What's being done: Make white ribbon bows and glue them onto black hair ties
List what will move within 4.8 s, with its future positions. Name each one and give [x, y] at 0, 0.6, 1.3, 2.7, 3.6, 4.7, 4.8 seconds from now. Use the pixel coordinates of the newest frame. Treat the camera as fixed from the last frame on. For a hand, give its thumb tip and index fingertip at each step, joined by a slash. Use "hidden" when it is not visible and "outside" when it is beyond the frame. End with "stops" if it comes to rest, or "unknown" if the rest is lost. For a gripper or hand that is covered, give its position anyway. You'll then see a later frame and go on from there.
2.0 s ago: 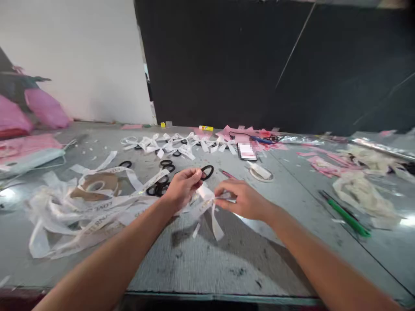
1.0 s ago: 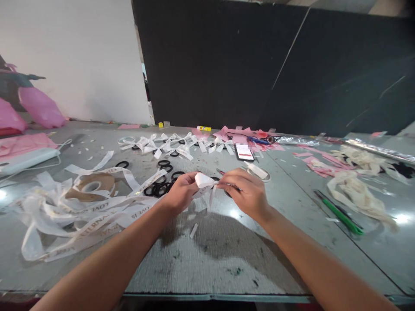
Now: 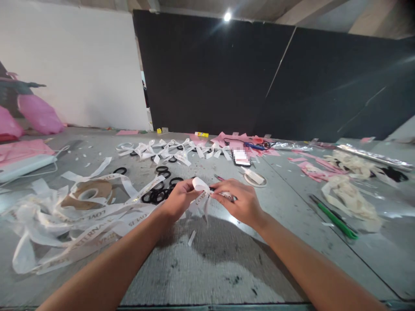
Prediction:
white ribbon bow: [204, 190] [203, 192] [202, 194] [217, 175] [208, 150] [218, 152] [218, 152]
left hand: [206, 193]/[206, 192] [205, 195]/[204, 191] [204, 192]/[208, 186] [203, 189]/[200, 176] unknown
right hand: [214, 194]/[214, 196] [214, 194]/[215, 195] [215, 192]/[215, 194] [221, 171]/[227, 166] [202, 146]/[202, 145] [203, 206]/[200, 202] [203, 206]/[200, 202]

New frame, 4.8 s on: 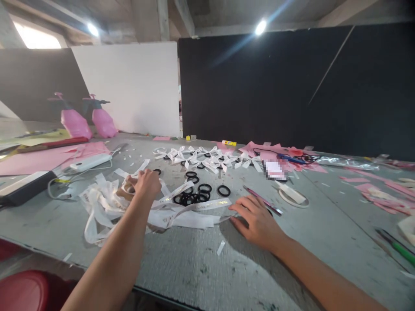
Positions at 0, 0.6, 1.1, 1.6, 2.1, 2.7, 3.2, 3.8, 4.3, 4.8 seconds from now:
white printed ribbon strip: [162, 185] [237, 213] [249, 204] [262, 199] [260, 133] [258, 143] [268, 143] [258, 144] [257, 144] [254, 141]
left hand: [158, 181]/[160, 180] [237, 222]/[243, 205] [234, 205]/[224, 214] [255, 209]/[253, 217] [267, 134]/[257, 141] [265, 144]/[259, 159] [266, 139]/[257, 150] [264, 140]/[257, 148] [256, 141]/[251, 148] [261, 134]/[257, 140]
right hand: [233, 216]/[230, 211] [240, 214]/[233, 204] [273, 203]/[260, 191] [276, 187]/[264, 180] [275, 121]/[274, 128] [259, 138]/[256, 147] [271, 128]/[273, 152] [263, 139]/[265, 153] [263, 139]/[263, 151] [269, 136]/[256, 141]

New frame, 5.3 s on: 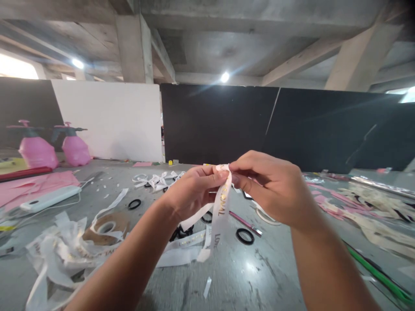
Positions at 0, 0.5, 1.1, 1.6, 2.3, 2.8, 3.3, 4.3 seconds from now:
white printed ribbon strip: [224, 182] [220, 182] [228, 165] [253, 155] [223, 181] [221, 177] [214, 171] [214, 167]
left hand: [233, 173]/[228, 182] [228, 171]/[226, 180] [226, 175]/[225, 170] [239, 201]/[236, 209] [232, 178]/[228, 189] [227, 170]/[231, 180] [217, 163]/[221, 159] [218, 163]/[217, 170]
right hand: [230, 174]/[225, 176] [233, 172]/[225, 174] [226, 164]/[228, 170] [255, 149]/[262, 150] [232, 175]/[212, 173] [226, 167]/[213, 163] [220, 163]/[209, 161] [215, 165]/[213, 161]

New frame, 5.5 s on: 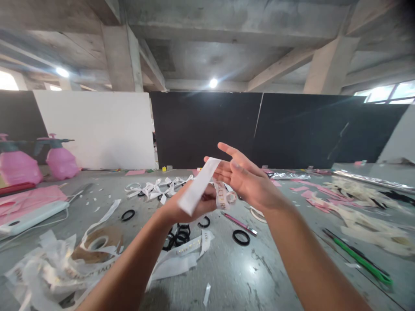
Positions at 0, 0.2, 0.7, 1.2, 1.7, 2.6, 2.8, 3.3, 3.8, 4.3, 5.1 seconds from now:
white printed ribbon strip: [211, 179] [218, 188] [213, 177] [213, 178] [210, 177] [213, 176] [213, 177] [213, 176] [211, 174] [212, 168] [212, 168]
left hand: [218, 203]/[216, 209] [219, 194]/[216, 203] [213, 180]/[210, 172] [208, 179]/[211, 175] [211, 178]/[212, 175] [210, 178]/[211, 172] [208, 180]/[209, 174] [202, 178]/[205, 182] [200, 173]/[202, 177] [213, 175]/[212, 167] [211, 174]/[212, 167]
right hand: [230, 161]/[218, 145] [220, 178]/[212, 152] [211, 177]/[208, 181] [218, 169]/[223, 175] [215, 172]/[212, 173] [211, 178]/[212, 168] [212, 175]/[212, 166] [216, 167]/[209, 161] [214, 167]/[215, 169] [214, 167]/[223, 160] [214, 168]/[218, 155]

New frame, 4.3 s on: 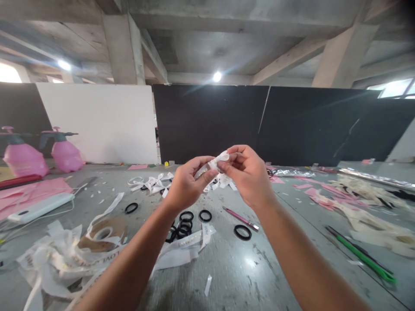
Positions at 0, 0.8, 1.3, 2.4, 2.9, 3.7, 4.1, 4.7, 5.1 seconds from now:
left hand: [217, 170]/[216, 161] [214, 169]/[216, 162] [213, 166]/[209, 168] [197, 160]/[202, 164] [193, 158]/[196, 165] [207, 164]/[208, 177] [200, 160]/[202, 168] [198, 157]/[203, 161] [215, 172]/[214, 184]
right hand: [218, 162]/[227, 155] [218, 162]/[222, 150] [218, 161]/[222, 148] [225, 152]/[225, 167] [210, 163]/[212, 169] [219, 157]/[217, 162] [213, 160]/[211, 174] [210, 163]/[205, 165] [219, 157]/[217, 164]

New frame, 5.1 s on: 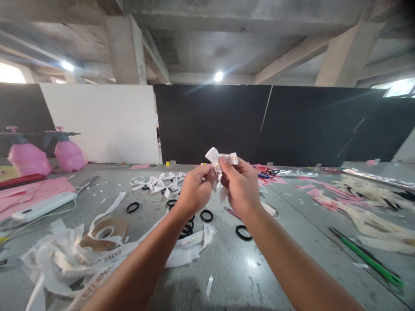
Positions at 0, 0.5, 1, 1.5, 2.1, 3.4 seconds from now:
white printed ribbon strip: [219, 162] [213, 163] [208, 167] [203, 168] [210, 162] [190, 152]
left hand: [217, 172]/[215, 184] [210, 162]/[210, 165] [197, 158]/[200, 164] [189, 159]/[190, 172] [208, 157]/[211, 161] [190, 152]/[185, 148]
right hand: [221, 157]/[219, 163] [211, 162]/[211, 165] [217, 162]/[210, 161] [216, 159]/[218, 172] [212, 160]/[210, 166] unknown

